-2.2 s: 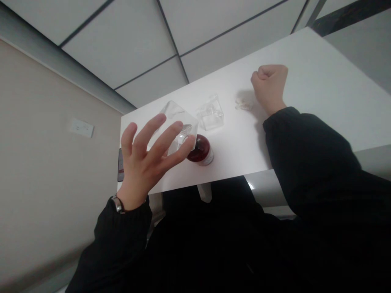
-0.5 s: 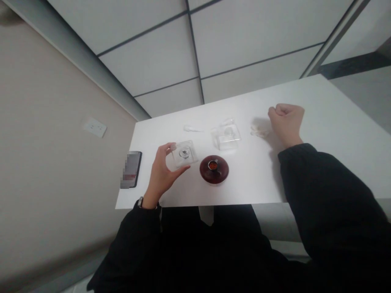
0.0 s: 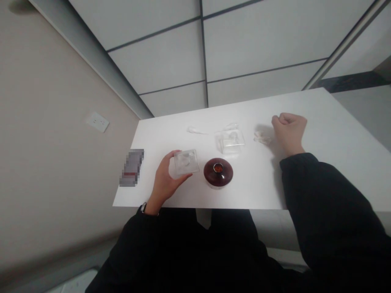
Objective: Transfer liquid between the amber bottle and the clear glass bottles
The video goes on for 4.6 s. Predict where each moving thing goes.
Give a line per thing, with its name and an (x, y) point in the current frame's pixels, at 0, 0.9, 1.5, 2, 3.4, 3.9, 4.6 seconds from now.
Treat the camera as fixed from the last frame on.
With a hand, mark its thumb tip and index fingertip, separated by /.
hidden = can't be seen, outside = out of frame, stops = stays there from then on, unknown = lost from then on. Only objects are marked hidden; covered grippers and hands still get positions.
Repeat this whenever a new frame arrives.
clear square glass bottle: (185, 164) (199, 148) (203, 150) (208, 148) (208, 149) (210, 148) (212, 148)
left hand: (191, 173)/(179, 153) (189, 157)/(204, 151) (193, 160)/(211, 154) (189, 160)/(217, 158) (202, 161)/(213, 156) (209, 167)/(234, 164) (216, 175)/(234, 168)
right hand: (269, 114)/(273, 120) (273, 121)/(288, 127) (274, 122)/(289, 128) (274, 122)/(288, 127) (273, 121)/(288, 125) (271, 119)/(286, 123) (270, 118)/(285, 122)

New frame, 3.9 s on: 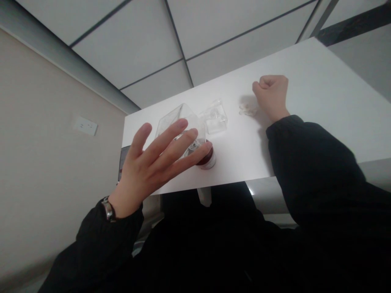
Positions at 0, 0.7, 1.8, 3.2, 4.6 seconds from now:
clear square glass bottle: (180, 130) (182, 130) (176, 133) (184, 147) (187, 151)
amber bottle: (206, 155) (206, 155) (206, 155) (209, 158) (204, 139)
left hand: (184, 149)/(206, 142) (191, 156)/(207, 146) (173, 149)/(185, 131) (192, 157)/(179, 137) (160, 143)/(160, 155)
right hand: (254, 88)/(267, 88) (253, 87)/(266, 88) (254, 89)/(266, 88) (205, 169)/(211, 142) (212, 149)/(200, 123)

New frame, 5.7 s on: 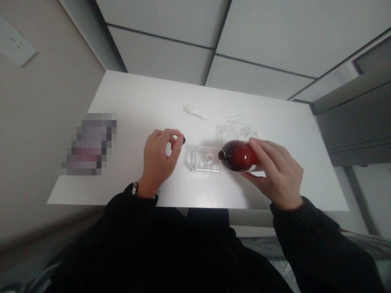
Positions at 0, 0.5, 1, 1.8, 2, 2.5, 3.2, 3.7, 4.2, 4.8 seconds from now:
amber bottle: (241, 156) (240, 155) (240, 154) (247, 152) (247, 151) (252, 150) (257, 147) (260, 146) (263, 145) (265, 143)
right hand: (241, 163)/(250, 139) (242, 162)/(249, 138) (241, 162)/(248, 137) (246, 159)/(255, 133) (246, 160)/(257, 132) (249, 158)/(263, 129) (248, 156)/(268, 128) (253, 154)/(274, 124) (253, 155)/(278, 123) (259, 151)/(285, 120)

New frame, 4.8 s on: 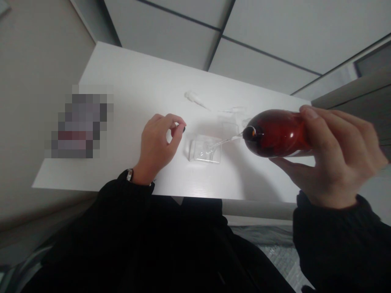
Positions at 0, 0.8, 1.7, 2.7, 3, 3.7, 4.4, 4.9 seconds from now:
amber bottle: (279, 133) (284, 132) (285, 131) (290, 128) (289, 128) (282, 130) (252, 141) (248, 140)
right hand: (264, 143)/(305, 108) (264, 144)/(312, 107) (263, 145)/(316, 107) (262, 152)/(324, 105) (261, 155)/(325, 105) (260, 151)/(311, 107) (247, 151)/(261, 122) (243, 154)/(256, 122)

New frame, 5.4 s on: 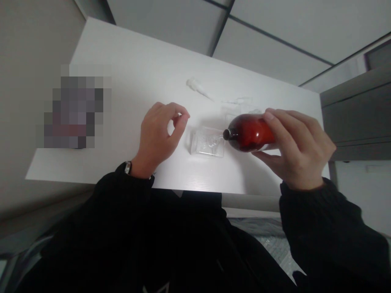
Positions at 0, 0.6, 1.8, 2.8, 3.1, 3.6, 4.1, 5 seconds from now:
left hand: (187, 118)/(187, 121) (214, 167)/(218, 127) (172, 106)/(179, 121) (175, 110)/(179, 127) stops

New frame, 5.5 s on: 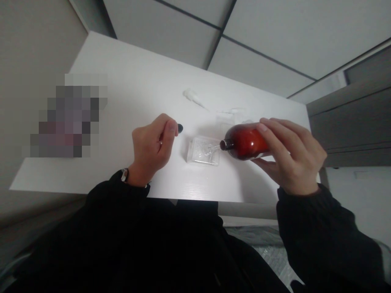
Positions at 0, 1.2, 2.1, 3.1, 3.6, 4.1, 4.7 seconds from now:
left hand: (174, 122)/(175, 139) (175, 122)/(176, 138) (176, 123)/(176, 138) (175, 123)/(175, 139) (177, 121)/(176, 139) (184, 125)/(180, 139) (184, 125)/(180, 139)
right hand: (248, 151)/(258, 124) (248, 150)/(258, 124) (249, 149)/(257, 124) (252, 148)/(262, 122) (247, 150)/(261, 123) (248, 148)/(247, 124) (247, 148)/(249, 125)

